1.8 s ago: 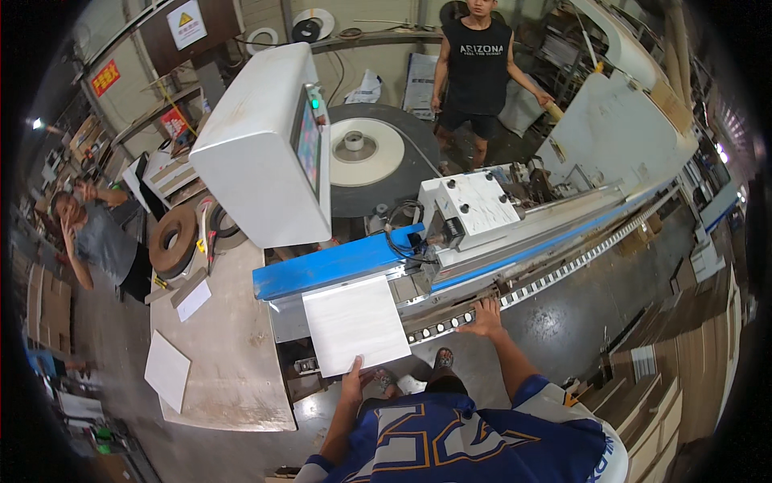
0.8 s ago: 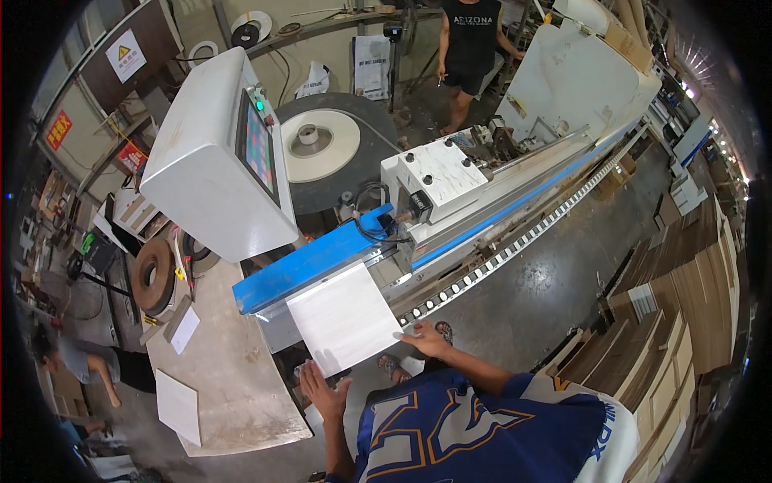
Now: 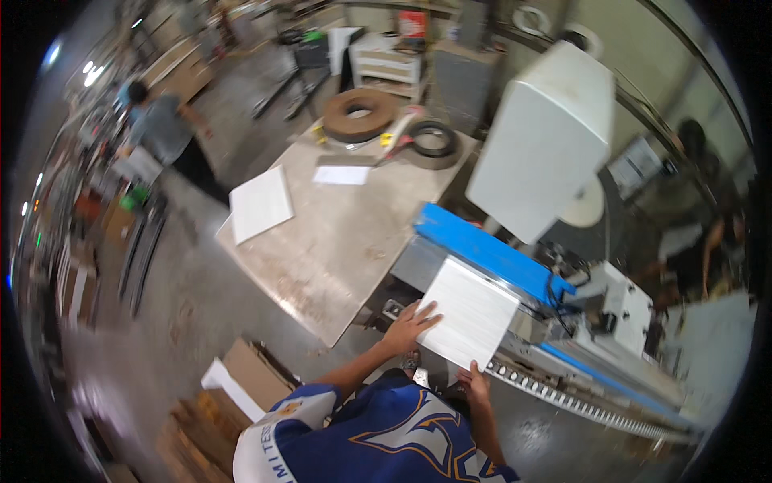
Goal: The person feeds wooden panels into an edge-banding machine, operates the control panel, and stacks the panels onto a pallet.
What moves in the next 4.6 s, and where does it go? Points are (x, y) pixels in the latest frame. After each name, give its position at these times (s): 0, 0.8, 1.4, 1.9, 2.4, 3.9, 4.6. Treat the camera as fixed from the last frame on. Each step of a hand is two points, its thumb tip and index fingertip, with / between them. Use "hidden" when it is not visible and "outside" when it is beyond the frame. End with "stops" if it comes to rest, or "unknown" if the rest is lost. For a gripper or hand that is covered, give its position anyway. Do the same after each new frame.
white square wooden panel: (467, 314) (481, 303) (468, 305) (453, 311) stops
left hand: (417, 332)/(442, 312) (437, 319)/(452, 310) (424, 320)/(445, 306) (403, 332)/(434, 307) (414, 333)/(433, 310) (413, 330)/(435, 305) (409, 332)/(431, 301)
right hand: (472, 358)/(466, 361) (490, 343)/(485, 350) (478, 343)/(471, 347) (458, 353)/(451, 358) (457, 355)/(453, 358) (467, 346)/(454, 361) (463, 343)/(450, 361)

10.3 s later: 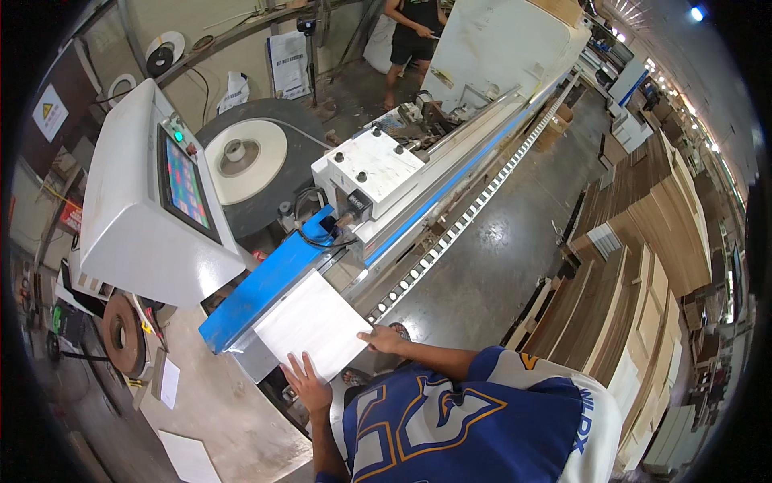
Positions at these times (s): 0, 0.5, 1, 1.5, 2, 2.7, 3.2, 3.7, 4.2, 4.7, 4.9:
white square wooden panel: (314, 327) (315, 327) (317, 329) (315, 327) (310, 326) (315, 326) (312, 332) (295, 350) stops
left hand: (318, 376)/(304, 352) (329, 372)/(305, 351) (331, 377)/(306, 350) (332, 376)/(305, 349) (328, 376)/(302, 349) (311, 364)/(282, 358) (312, 369)/(278, 363) (293, 369)/(259, 367) (281, 337)/(255, 329) stops
right hand: (355, 332)/(369, 342) (360, 330)/(376, 336) (360, 328)/(376, 334) (359, 327)/(373, 330) (355, 322)/(367, 332) (362, 322)/(376, 330) (356, 334)/(370, 329) (340, 351)/(358, 323) (373, 331)/(370, 303) (383, 325)/(376, 304) (381, 327)/(375, 304)

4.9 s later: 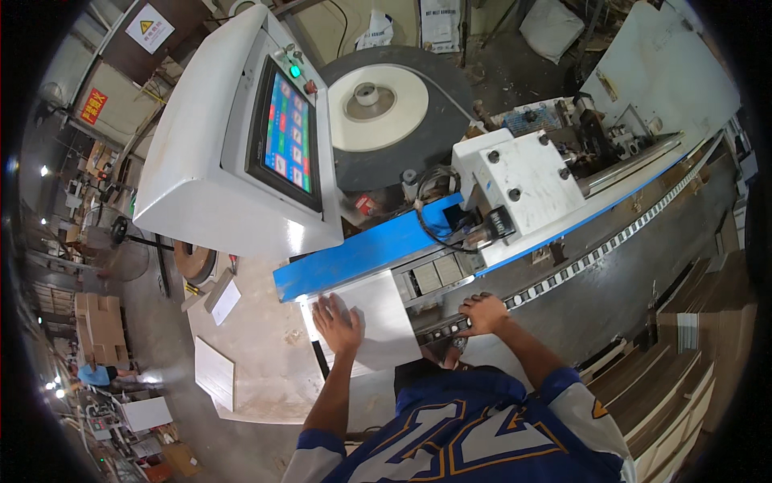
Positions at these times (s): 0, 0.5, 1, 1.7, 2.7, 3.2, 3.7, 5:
right hand: (459, 333)/(464, 307) (455, 310)/(463, 299) (458, 307)/(465, 298) stops

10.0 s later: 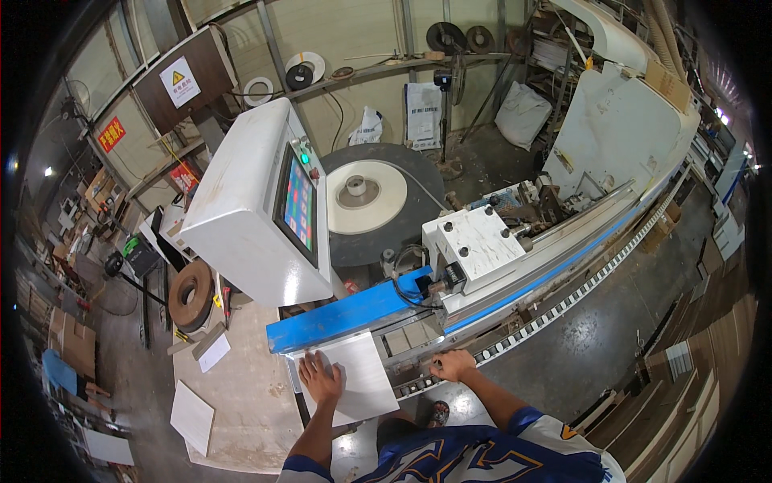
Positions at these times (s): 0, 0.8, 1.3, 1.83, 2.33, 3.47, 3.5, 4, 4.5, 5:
white square wooden panel: (344, 379) (345, 379) (345, 379) (345, 373) (347, 374) (357, 343) (357, 344) (354, 357) (356, 370) (351, 375)

